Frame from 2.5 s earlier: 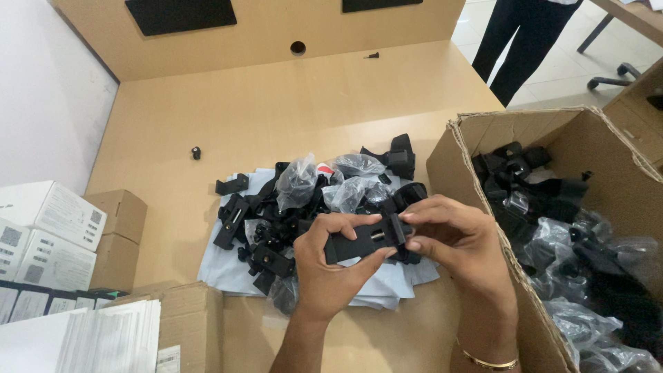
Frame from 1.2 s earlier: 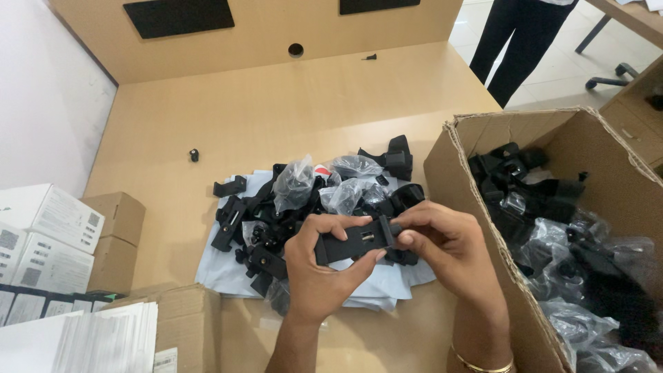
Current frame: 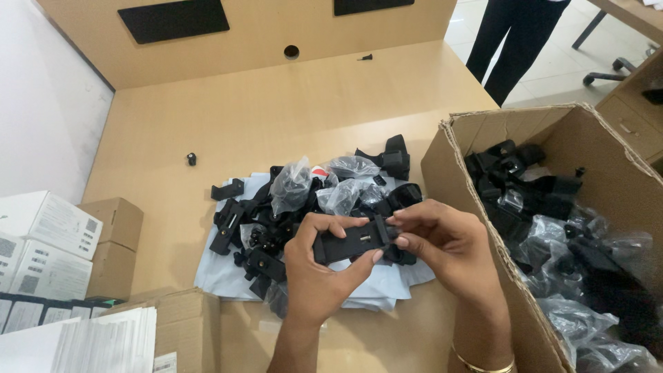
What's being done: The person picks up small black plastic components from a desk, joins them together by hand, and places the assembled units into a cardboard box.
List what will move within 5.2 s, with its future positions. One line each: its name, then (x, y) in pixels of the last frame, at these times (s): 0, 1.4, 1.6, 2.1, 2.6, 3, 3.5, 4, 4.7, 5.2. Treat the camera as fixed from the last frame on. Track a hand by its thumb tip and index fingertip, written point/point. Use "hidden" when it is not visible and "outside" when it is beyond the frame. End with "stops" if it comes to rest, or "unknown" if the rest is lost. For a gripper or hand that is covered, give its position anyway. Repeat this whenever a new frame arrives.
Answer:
right hand: (397, 240)/(398, 215) (399, 241)/(405, 197) (399, 246)/(405, 196) (400, 240)/(399, 199) (401, 254)/(405, 204) (400, 250)/(405, 207) (398, 235)/(401, 207) (393, 250)/(393, 217) (402, 239)/(402, 209) (396, 255)/(398, 223)

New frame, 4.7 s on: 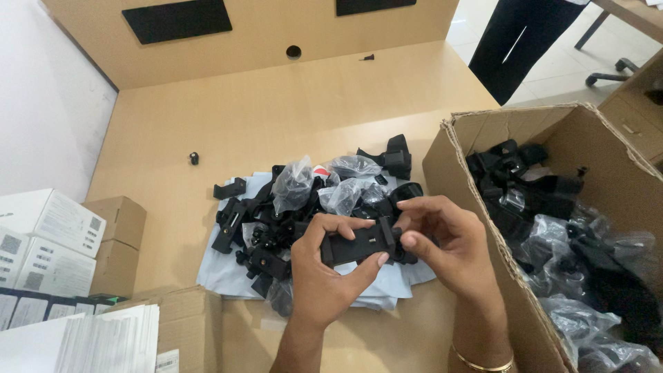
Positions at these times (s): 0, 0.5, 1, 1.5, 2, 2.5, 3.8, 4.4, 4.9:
right hand: (405, 238)/(404, 208) (398, 254)/(401, 222) (399, 242)/(397, 222) (403, 250)/(405, 219) (395, 251)/(396, 217) (403, 229)/(401, 210) (397, 248)/(400, 222) (402, 253)/(403, 230) (406, 250)/(408, 227)

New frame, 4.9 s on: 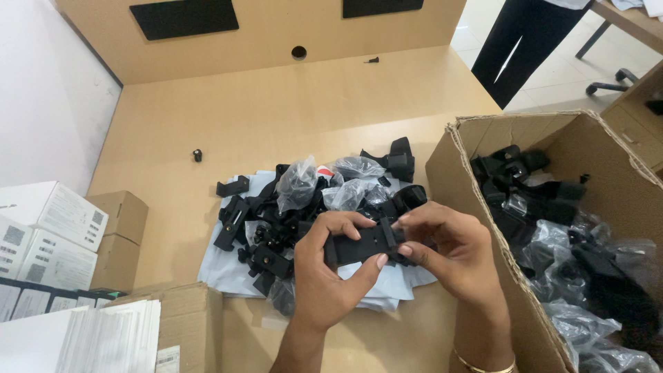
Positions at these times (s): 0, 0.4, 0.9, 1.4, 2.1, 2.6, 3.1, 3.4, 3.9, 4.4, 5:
black phone clamp with knob: (363, 243) (363, 246) (362, 247) (362, 246) (356, 245) (353, 243) (389, 222) (580, 193) hidden hidden hidden
left hand: (381, 257)/(353, 236) (383, 259)/(354, 237) (381, 261)/(353, 238) (381, 260)/(354, 236) (376, 256)/(349, 233) (372, 253)/(344, 229) (387, 241)/(356, 202) (359, 228)/(349, 207) (362, 249)/(357, 230) (357, 236)/(356, 231) (350, 223)/(351, 216)
right hand: (409, 250)/(411, 227) (399, 258)/(401, 234) (401, 252)/(399, 238) (398, 249)/(398, 235) (397, 248)/(394, 234) (388, 240)/(391, 232) (424, 207)/(420, 231) (596, 185)/(593, 206) (459, 205)/(475, 198) (372, 276)/(361, 251) (361, 271)/(360, 256)

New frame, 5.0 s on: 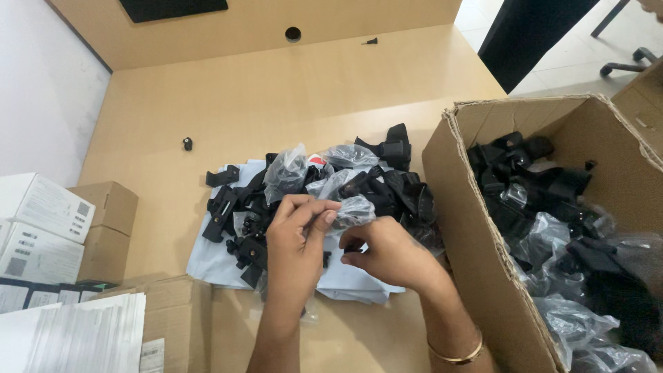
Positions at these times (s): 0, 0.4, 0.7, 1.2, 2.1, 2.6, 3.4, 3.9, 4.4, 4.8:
clear bag with black part: (353, 212) (327, 197) (393, 209) (603, 198) (528, 205) stops
black head strap mount: (388, 197) (388, 197) (388, 197) (388, 197) (376, 194) (415, 196) (574, 196) stops
black phone clamp: hidden hidden hidden hidden hidden hidden (380, 231) (385, 222) (426, 189) hidden
left hand: (332, 215)/(334, 207) (289, 201)/(304, 193) (372, 219)/(368, 208) (348, 205)/(354, 191) (333, 202)/(331, 187) (398, 239)/(363, 178) (335, 211)/(338, 188) (343, 214)/(346, 195) (365, 224)/(366, 199) (399, 254)/(406, 224)
right hand: (346, 263)/(346, 248) (374, 230)/(375, 210) (377, 245)/(377, 204) (486, 182)/(528, 155) (382, 202)/(379, 193) (475, 177)/(468, 172) (376, 254)/(375, 216) (382, 239)/(375, 217) (442, 189)/(439, 169) (527, 179)/(584, 160)

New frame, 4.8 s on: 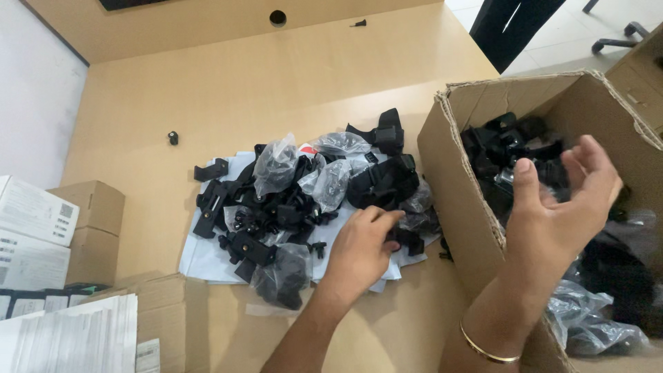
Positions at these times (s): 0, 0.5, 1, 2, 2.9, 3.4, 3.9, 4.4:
black phone clamp: (405, 238) (389, 216) (365, 223) (369, 228) hidden hidden hidden hidden
clear zip bag with black mount: (275, 166) (275, 166) (275, 166) (275, 166) (275, 166) (275, 166) (268, 166) (242, 162)
crumpled clear bag with black part: (328, 183) (328, 183) (328, 183) (328, 183) (328, 183) (328, 183) (312, 190) (316, 186)
left hand: (394, 245)/(400, 215) (377, 222)/(373, 205) (360, 206)/(349, 211) (369, 212)/(355, 215) (519, 168)/(500, 120) (278, 191)/(265, 168) (276, 187)/(261, 164) (240, 178)/(230, 170)
right hand: (523, 165)/(583, 143) (410, 219)/(417, 205) (401, 252)/(407, 222) (403, 244)/(413, 219) (624, 151)/(637, 153) (348, 192)/(367, 162) (308, 215)/(306, 191) (312, 186)/(320, 178)

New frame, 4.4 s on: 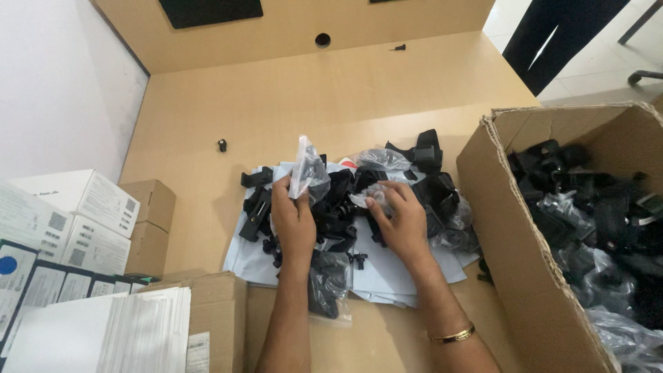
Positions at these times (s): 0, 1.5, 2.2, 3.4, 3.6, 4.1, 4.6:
clear zip bag with black mount: (309, 172) (575, 190) (579, 197) stops
crumpled clear bag with black part: (377, 199) (601, 198) (594, 211) stops
black phone clamp with brass socket: hidden hidden (379, 217) (442, 198) (449, 192) (498, 207) (522, 194)
black elastic strap mount: (435, 200) hidden hidden hidden (424, 189) (428, 211) (419, 208)
left hand: (304, 187)/(295, 179) (482, 200)/(487, 183) (365, 206)/(374, 194) (417, 213)/(412, 187) (427, 224)/(413, 186) (410, 236)/(409, 205) (401, 236)/(396, 228)
right hand: (370, 200)/(376, 192) (525, 183)/(551, 175) (378, 248)/(367, 198) (454, 209)/(449, 169) (468, 200)/(451, 169) (526, 200)/(482, 173) (547, 183)/(513, 171)

